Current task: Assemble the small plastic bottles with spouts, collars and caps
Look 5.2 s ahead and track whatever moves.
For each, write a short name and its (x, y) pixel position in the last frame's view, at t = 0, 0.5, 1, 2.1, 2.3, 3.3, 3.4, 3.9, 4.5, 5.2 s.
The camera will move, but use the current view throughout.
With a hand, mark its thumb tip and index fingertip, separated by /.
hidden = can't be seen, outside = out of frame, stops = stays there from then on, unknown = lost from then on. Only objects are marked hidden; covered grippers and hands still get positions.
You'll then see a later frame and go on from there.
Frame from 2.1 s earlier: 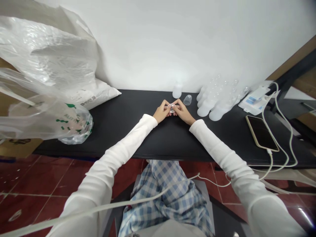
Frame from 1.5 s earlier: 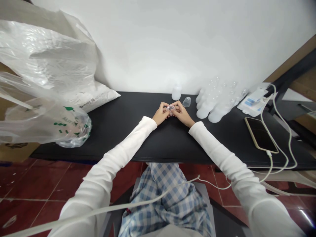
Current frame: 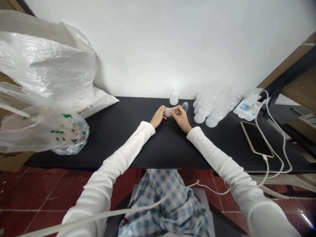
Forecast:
frosted white plastic bottle: (174, 97) (174, 97) (158, 107) (159, 116) (161, 116) (161, 116) (161, 115) (158, 109) (154, 108) (154, 115)
translucent screw collar: (168, 113) (180, 106) (173, 106) (169, 112) (172, 115) (173, 115) (173, 114) (167, 107) (162, 107) (165, 114)
clear pointed spout: (172, 112) (183, 107) (177, 106) (173, 112) (174, 112) (176, 114) (177, 114) (171, 106) (166, 107) (169, 114)
clear domed cap: (185, 106) (185, 106) (185, 106) (185, 106) (185, 106) (185, 106) (185, 106) (184, 107) (176, 108) (171, 115)
left hand: (165, 105)/(168, 110) (178, 101)/(171, 96) (158, 114)/(157, 106) (160, 113)/(159, 112) (163, 121)/(162, 111) (164, 120)/(163, 110) (164, 120)/(164, 110) (160, 113)/(158, 104) (154, 111)/(154, 103) (155, 109)/(155, 111)
right hand: (169, 110)/(172, 111) (182, 105)/(184, 105) (175, 107)/(176, 104) (172, 111)/(171, 110) (173, 109)/(176, 118) (171, 120)/(171, 112) (171, 119)/(171, 112) (178, 110)/(178, 101) (174, 110)/(176, 105) (169, 118)/(169, 112)

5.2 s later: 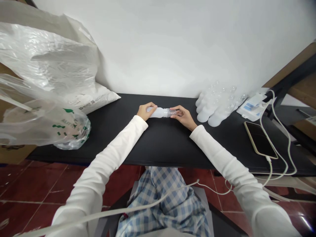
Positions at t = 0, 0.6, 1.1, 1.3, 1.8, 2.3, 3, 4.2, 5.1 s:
frosted white plastic bottle: (156, 113) (161, 115) (162, 115) (162, 115) (163, 114) (161, 113) (163, 111) (189, 95) (191, 95)
translucent screw collar: (166, 113) (172, 116) (172, 115) (172, 115) (173, 115) (171, 111) (173, 110) (193, 87) (195, 87)
clear domed cap: (173, 113) (176, 115) (176, 115) (176, 115) (177, 114) (176, 111) hidden (195, 83) (197, 82)
left hand: (157, 107)/(157, 109) (159, 107)/(161, 112) (159, 105)/(161, 111) (159, 105)/(161, 112) (159, 108)/(161, 110) (154, 103)/(156, 109) (162, 110)/(161, 106) (187, 104)/(185, 99) (162, 113)/(163, 113)
right hand: (170, 116)/(171, 110) (174, 109)/(177, 114) (176, 108)/(173, 112) (173, 113)/(174, 112) (177, 107)/(176, 112) (175, 110)/(173, 108) unknown

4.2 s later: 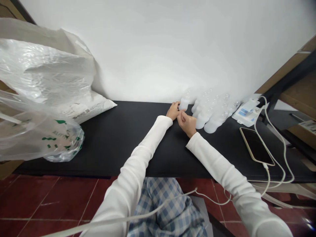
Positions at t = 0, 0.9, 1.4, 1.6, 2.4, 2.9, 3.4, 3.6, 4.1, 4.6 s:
frosted white plastic bottle: (201, 121) (201, 121) (201, 121) (201, 121) (182, 120) (172, 120) (162, 116) (161, 117) (160, 117) (156, 115)
translucent screw collar: hidden hidden hidden hidden hidden (181, 114) (173, 118) (173, 119) (170, 118) (167, 116)
clear domed cap: hidden hidden hidden hidden hidden (187, 112) (178, 119) (177, 119) (176, 119) (171, 117)
left hand: (184, 111)/(181, 105) (158, 120)/(160, 119) (160, 121)/(161, 120) (160, 121)/(161, 120) (161, 121)/(161, 119) (170, 128)/(169, 115) (163, 112)/(157, 115) (162, 111)/(156, 116) (155, 107)/(156, 114) (152, 105)/(152, 114)
right hand: (178, 114)/(182, 121) (174, 119)/(177, 124) (174, 119)/(176, 123) (173, 119)/(176, 124) (194, 104)/(194, 100) (184, 111)/(184, 107) (178, 110)/(180, 120) (178, 110)/(179, 121) (171, 116)/(174, 118) (168, 122)/(165, 118)

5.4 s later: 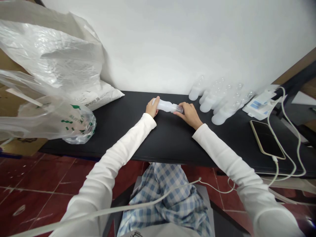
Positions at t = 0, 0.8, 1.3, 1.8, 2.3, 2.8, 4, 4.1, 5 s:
frosted white plastic bottle: (164, 105) (163, 109) (161, 104) (154, 96) (153, 92) stops
clear domed cap: (180, 109) (177, 115) (181, 108) (179, 108) (179, 110) (185, 107) (180, 109) (180, 109) (175, 110)
left hand: (159, 95)/(159, 104) (162, 98)/(159, 107) (156, 94)/(157, 105) (159, 103)/(149, 96) (155, 100)/(150, 93) (179, 107)/(176, 111) (175, 104)/(172, 110) (177, 105)/(173, 111) (170, 103)/(167, 109)
right hand: (174, 111)/(177, 108) (175, 111)/(176, 109) (180, 109)/(176, 109) (173, 112)/(176, 105) (173, 111)/(177, 108) (180, 105)/(184, 107) (175, 108)/(177, 106) (179, 105)/(180, 107) (173, 112)/(172, 110)

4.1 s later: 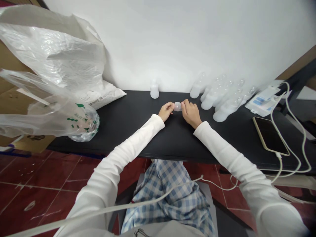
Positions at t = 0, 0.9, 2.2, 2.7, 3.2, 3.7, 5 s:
translucent screw collar: (177, 107) (171, 106) (167, 105) (169, 105) (175, 103) (175, 107) hidden
clear pointed spout: hidden hidden (172, 104) (174, 104) (179, 103) (178, 108) (178, 103)
clear domed cap: (182, 107) (176, 107) (184, 103) (190, 103) (191, 100) stops
left hand: (178, 103)/(174, 108) (172, 101)/(168, 107) (166, 99)/(165, 104) (166, 99)/(166, 106) (174, 102)/(173, 105) (175, 102)/(176, 106) (171, 108)/(173, 103)
right hand: (180, 103)/(181, 105) (174, 110)/(174, 108) (182, 104)/(183, 97) (189, 105)/(195, 93) (177, 107)/(177, 102) (176, 109)/(180, 110) (196, 78)/(200, 71)

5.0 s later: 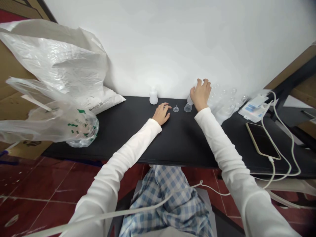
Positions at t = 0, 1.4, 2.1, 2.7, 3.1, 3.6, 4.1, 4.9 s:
frosted white plastic bottle: (191, 98) (173, 111) (160, 109) (158, 109) (142, 96) (146, 98) (149, 97) (149, 97)
translucent screw collar: hidden (184, 109) (171, 110) (170, 112) (176, 107) (175, 109) (175, 109) (173, 112)
clear domed cap: hidden (190, 108) (176, 110) (176, 112) (181, 108) (180, 109) stops
left hand: (169, 114)/(171, 108) (176, 117)/(171, 106) (156, 95)/(158, 105) (152, 97)/(155, 105) (141, 92)/(142, 96) (150, 105)/(144, 100) (153, 103)/(147, 98) (172, 106)/(169, 113)
right hand: (193, 86)/(196, 80) (189, 101)/(189, 106) (176, 114)/(173, 113) (173, 115)/(172, 111) (177, 112)/(179, 104) (176, 113)/(178, 106) (175, 114)/(178, 107) (173, 110)/(178, 113)

